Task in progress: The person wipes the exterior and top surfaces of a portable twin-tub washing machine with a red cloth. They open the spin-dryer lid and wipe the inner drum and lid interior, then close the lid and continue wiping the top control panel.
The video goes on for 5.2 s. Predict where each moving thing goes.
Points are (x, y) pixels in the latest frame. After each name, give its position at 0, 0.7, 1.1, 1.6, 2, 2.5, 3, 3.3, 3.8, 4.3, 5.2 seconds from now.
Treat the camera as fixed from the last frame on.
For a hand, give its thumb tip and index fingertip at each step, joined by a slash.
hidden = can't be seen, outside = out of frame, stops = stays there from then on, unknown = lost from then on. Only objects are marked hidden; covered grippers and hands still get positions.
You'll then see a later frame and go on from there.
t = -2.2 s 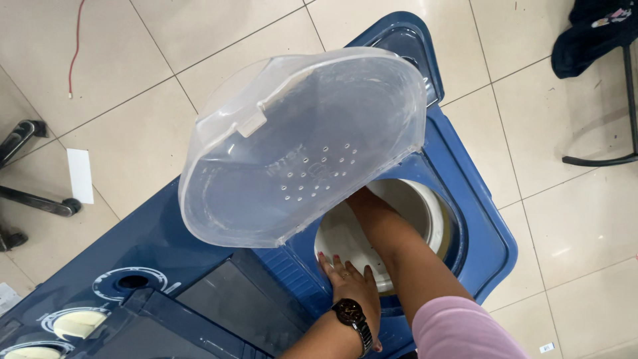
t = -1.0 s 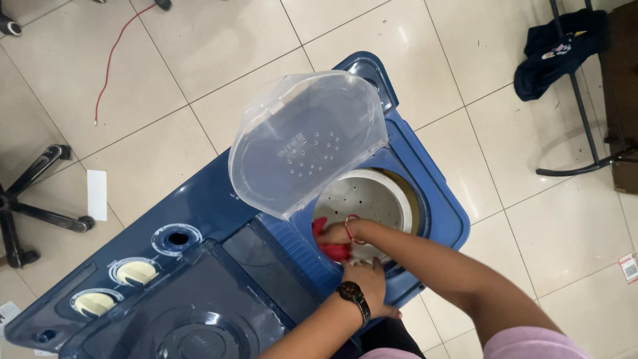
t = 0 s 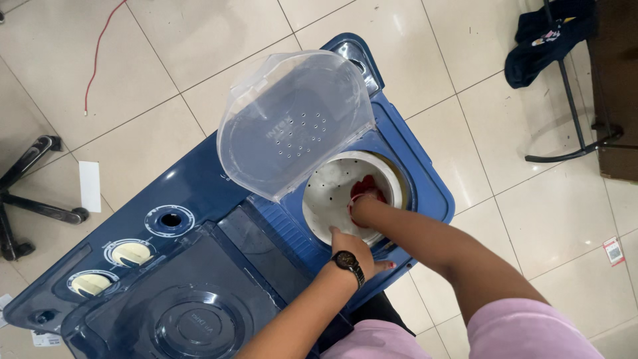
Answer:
red cloth: (367, 191) (339, 221) (308, 192) (345, 219) (331, 219) (324, 167) (319, 161) (315, 164) (338, 178) hidden hidden
left hand: (393, 267)/(354, 250) (396, 271)/(362, 235) (392, 275)/(360, 241) (391, 270)/(355, 246) (388, 270)/(353, 237) (337, 221)/(334, 204) (329, 206)/(331, 184) (329, 207)/(317, 198) (332, 206)/(318, 204) (333, 206)/(319, 202) (329, 206)/(322, 199)
right hand: (353, 211)/(358, 207) (342, 219)/(341, 214) (303, 187)/(299, 188) (338, 217)/(337, 215) (337, 220)/(332, 220) (316, 185)/(311, 182) (322, 164)/(313, 163) (307, 168)/(300, 170) (344, 154)/(341, 157) (335, 143)/(333, 145) (326, 151)/(322, 153)

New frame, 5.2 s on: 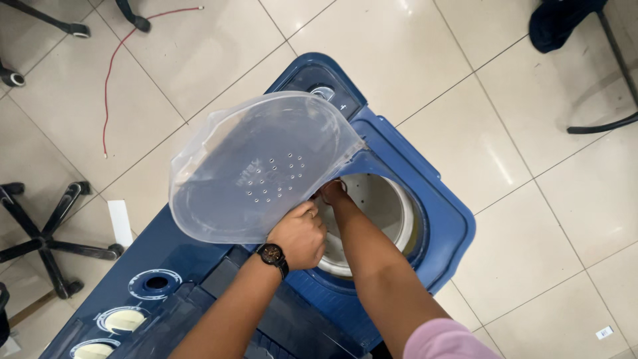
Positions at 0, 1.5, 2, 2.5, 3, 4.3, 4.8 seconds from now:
red cloth: hidden (341, 244) (356, 221) (342, 239) hidden (328, 252) (345, 255)
left hand: (320, 244)/(312, 236) (316, 230)/(318, 223) (319, 230)/(335, 202) (316, 231)/(334, 201) (326, 232)/(343, 197) stops
right hand: (323, 165)/(320, 167) (343, 247)/(335, 233) (355, 221)/(354, 211) (329, 224)/(329, 220) (323, 195)/(318, 197) (314, 240)/(308, 220) (329, 260)/(324, 239)

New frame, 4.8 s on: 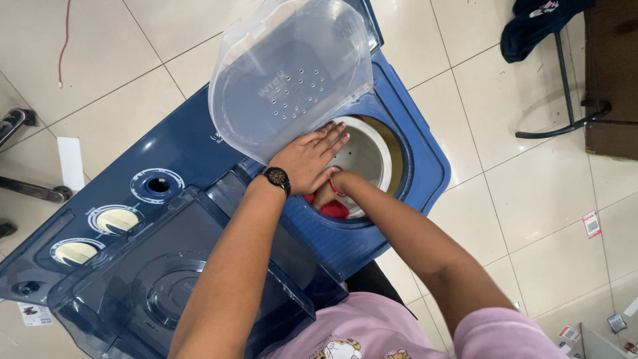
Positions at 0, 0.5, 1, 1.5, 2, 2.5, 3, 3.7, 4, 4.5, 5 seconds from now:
red cloth: (330, 206) (346, 200) (328, 205) (333, 202) (359, 171) (335, 186) (337, 119) (333, 53) (261, 93) (280, 5) (331, 110)
clear perforated spin-dryer lid: (290, 80) (290, 80) (290, 80) (290, 80) (290, 80) (290, 80) (290, 80) (300, 75) (298, 63) (288, 69) (289, 65)
left hand: (331, 169)/(344, 134) (333, 165)/(348, 132) (334, 166)/(348, 131) (336, 165)/(351, 131) (335, 168)/(351, 135) (345, 205)/(325, 182) (370, 234)/(352, 204) (243, 34)/(236, 14) (211, 36)/(233, 29) (204, 25)/(239, 33) (205, 24)/(236, 24)
right hand: (316, 208)/(311, 191) (365, 218)/(348, 202) (315, 199)/(311, 187) (320, 204)/(315, 191) (354, 190)/(354, 184) (341, 189)/(328, 186) (331, 126)/(337, 115) (319, 79)/(333, 34) (275, 159)/(252, 134) (278, 48)/(270, 9) (328, 134)/(328, 109)

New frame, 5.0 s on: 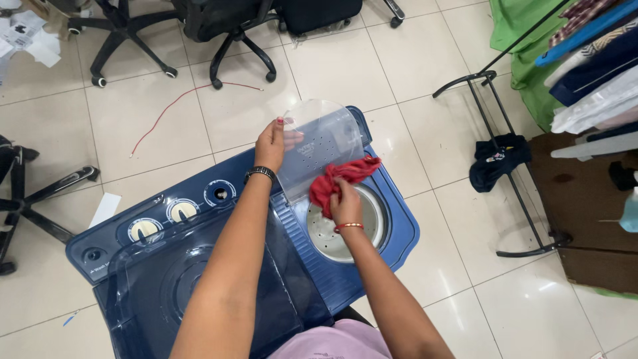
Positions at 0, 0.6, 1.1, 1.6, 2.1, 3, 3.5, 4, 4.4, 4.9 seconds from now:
red cloth: (339, 182) (374, 247) (354, 183) (319, 251) (372, 190) (382, 177) (317, 202) (342, 261) (333, 218) (350, 193)
clear perforated spin-dryer lid: (319, 148) (345, 218) (346, 224) stops
left hand: (280, 121)/(293, 125) (347, 270)/(337, 252) (340, 294)/(333, 262) (344, 298)/(339, 297) (329, 254)/(315, 216) (329, 255)/(316, 218) (312, 233)/(306, 234) (315, 237)/(306, 216) (306, 241)/(299, 216) (311, 239)/(297, 216)
right hand: (335, 198)/(337, 182) (387, 241)/(382, 228) (334, 175)/(364, 158) (313, 271)/(298, 252) (368, 194)/(372, 172) (370, 167)/(391, 152) (297, 209)/(305, 185) (319, 272)/(317, 246) (313, 224)/(323, 199) (336, 187)/(356, 167)

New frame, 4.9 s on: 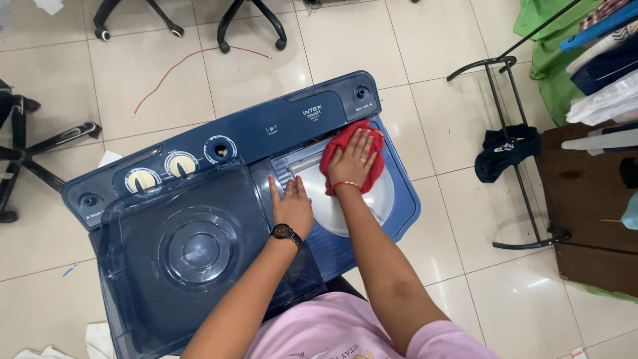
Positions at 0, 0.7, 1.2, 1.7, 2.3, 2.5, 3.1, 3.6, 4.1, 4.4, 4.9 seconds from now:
red cloth: (352, 158) (399, 202) (375, 149) (356, 159) (311, 171) (367, 152) (400, 209) (385, 161) (323, 201) (355, 257) (410, 188)
left hand: (310, 199)/(296, 175) (328, 234)/(303, 183) (332, 236)/(304, 187) (331, 234)/(305, 188) (330, 234)/(304, 194) (329, 235)/(303, 190) (330, 232)/(303, 193) (331, 235)/(305, 194) (311, 224)/(310, 221) (335, 199)/(326, 181) (338, 222)/(315, 172)
right hand: (338, 150)/(360, 130) (397, 193)/(413, 175) (352, 138)/(375, 122) (346, 162)/(336, 150) (299, 176)/(290, 168) (350, 149)/(343, 137) (396, 213)/(396, 195) (370, 151)/(368, 133) (299, 216)/(292, 194) (357, 272)/(340, 263) (406, 187)/(398, 178)

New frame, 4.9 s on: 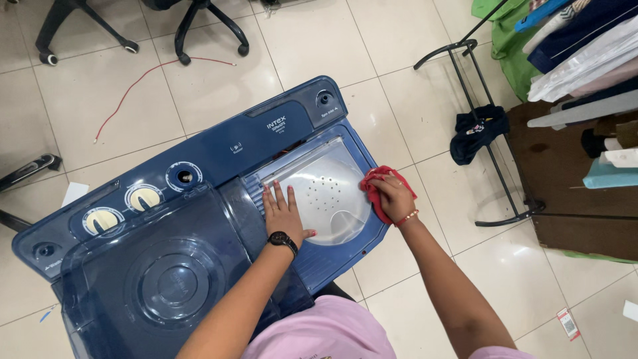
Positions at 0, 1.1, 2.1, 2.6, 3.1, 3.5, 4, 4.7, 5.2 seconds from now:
red cloth: (386, 191) (319, 96) (327, 98) (275, 143) (315, 124) (328, 126) (286, 203) (217, 244) (239, 187)
translucent blue wash-tub lid: (174, 285) (174, 285) (174, 285) (174, 285) (174, 285) (174, 285) (174, 285) (211, 266) (256, 221)
left hand: (316, 233)/(288, 185) (239, 174)/(189, 134) (242, 170)/(195, 138) (239, 166)/(199, 127) (247, 168)/(201, 130) (249, 169)/(204, 133) (232, 154)/(202, 116) (145, 277)/(133, 278) (173, 266)/(185, 255)
right hand: (382, 191)/(373, 182) (304, 82)/(309, 69) (331, 79)/(341, 80) (269, 135)/(302, 132) (319, 111)/(343, 109) (330, 115)/(351, 112) (295, 216)/(279, 207) (224, 254)/(221, 222) (223, 188)/(215, 157)

